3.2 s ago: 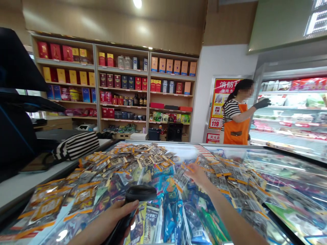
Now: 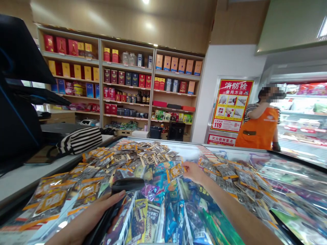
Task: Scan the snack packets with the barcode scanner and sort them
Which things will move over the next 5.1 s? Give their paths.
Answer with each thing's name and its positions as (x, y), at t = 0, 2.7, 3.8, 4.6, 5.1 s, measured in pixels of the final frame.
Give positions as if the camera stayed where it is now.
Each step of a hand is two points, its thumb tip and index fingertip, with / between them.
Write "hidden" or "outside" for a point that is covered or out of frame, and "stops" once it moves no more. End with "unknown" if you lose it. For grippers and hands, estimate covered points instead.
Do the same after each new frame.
black handheld barcode scanner: (121, 194) (143, 174) (136, 178) (143, 179) (160, 191)
orange-edged clear snack packet: (175, 171) (174, 183) (186, 170) (179, 169) (188, 170)
left hand: (126, 192)/(123, 210) (145, 174)/(146, 182) (141, 173)/(142, 185) (146, 177)/(145, 186) (161, 192)/(159, 201)
right hand: (184, 175)/(180, 169) (193, 190)/(187, 172) (192, 169)/(195, 167) (181, 170)/(179, 167) (191, 160)/(186, 161)

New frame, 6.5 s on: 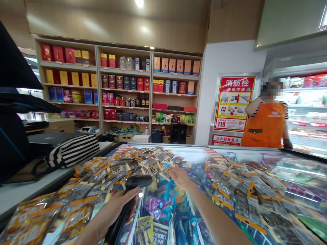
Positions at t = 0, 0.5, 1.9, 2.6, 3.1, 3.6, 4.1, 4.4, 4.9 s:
black handheld barcode scanner: (133, 191) (138, 194) (153, 205) (160, 209) (161, 210) (159, 206) (141, 193) (141, 193) (149, 197)
cream-edged clear snack packet: (167, 173) (190, 181) (197, 167) (196, 175) (196, 173) (196, 173) (221, 170) (197, 169) (192, 168)
left hand: (141, 187)/(136, 203) (143, 191)/(141, 206) (156, 204)/(154, 219) (162, 210)/(159, 229) (164, 210)/(163, 228) (161, 208)/(160, 227) (145, 189)/(145, 205) (145, 190)/(144, 206) (153, 196)/(150, 212)
right hand: (171, 172)/(169, 175) (196, 184)/(190, 179) (200, 172)/(201, 169) (201, 171)/(199, 164) (200, 171)/(198, 164) (201, 171)/(199, 164) (228, 165)/(230, 159) (199, 163)/(199, 160) (199, 163)/(197, 163)

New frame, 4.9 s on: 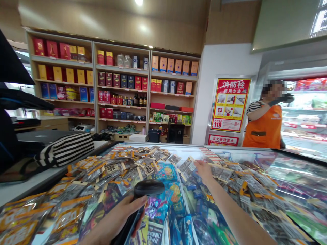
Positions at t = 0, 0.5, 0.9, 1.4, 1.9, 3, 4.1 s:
black handheld barcode scanner: (144, 196) (155, 207) (159, 211) (161, 214) (160, 216) (161, 216) (160, 198)
cream-edged clear snack packet: (188, 167) (195, 178) (195, 179) (196, 178) (197, 177) stops
left hand: (148, 194)/(144, 211) (157, 209)/(155, 226) (160, 214)/(157, 231) (161, 219)/(158, 232) (160, 218)/(158, 231) (161, 222)/(157, 234) (164, 199)/(160, 209)
right hand: (195, 162)/(193, 162) (202, 167)/(199, 166) (202, 167)/(199, 165) (203, 167)/(200, 165) (203, 166)/(201, 165) stops

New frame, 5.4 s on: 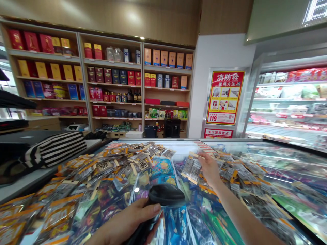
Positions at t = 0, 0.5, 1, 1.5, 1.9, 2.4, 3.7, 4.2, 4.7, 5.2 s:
black handheld barcode scanner: (160, 203) (161, 202) (165, 208) (160, 202) (159, 200) (152, 193) (152, 195) (163, 207) (163, 207) (160, 204)
left hand: (161, 206)/(159, 216) (164, 204)/(161, 216) (164, 209)/(162, 219) (164, 203)/(160, 215) (162, 205)/(158, 220) (156, 193)/(152, 206) (156, 198)/(153, 206) (166, 202)/(166, 219) (166, 207)/(165, 221) (164, 202)/(164, 218)
right hand: (199, 157)/(197, 156) (197, 157)/(196, 157) (197, 158)/(196, 157) (198, 157)/(196, 157) (199, 157)/(197, 156) (207, 153)/(206, 151) unknown

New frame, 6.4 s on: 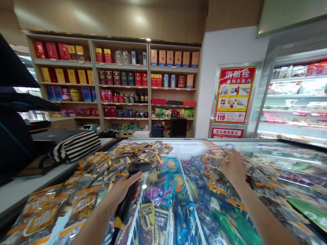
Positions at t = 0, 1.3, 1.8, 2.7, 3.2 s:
black handheld barcode scanner: (134, 179) (129, 198) (144, 203) (161, 213) (163, 211)
cream-edged clear snack packet: hidden (178, 175) (185, 183) (197, 172) (196, 171)
left hand: (143, 172)/(139, 183) (136, 190)/(133, 207) (153, 201)/(147, 215) (168, 209)/(165, 224) (167, 211)/(166, 228)
right hand: (221, 159)/(223, 153) (187, 174)/(184, 173) (187, 179)/(188, 169) (200, 166)/(199, 160) (200, 166)/(199, 161)

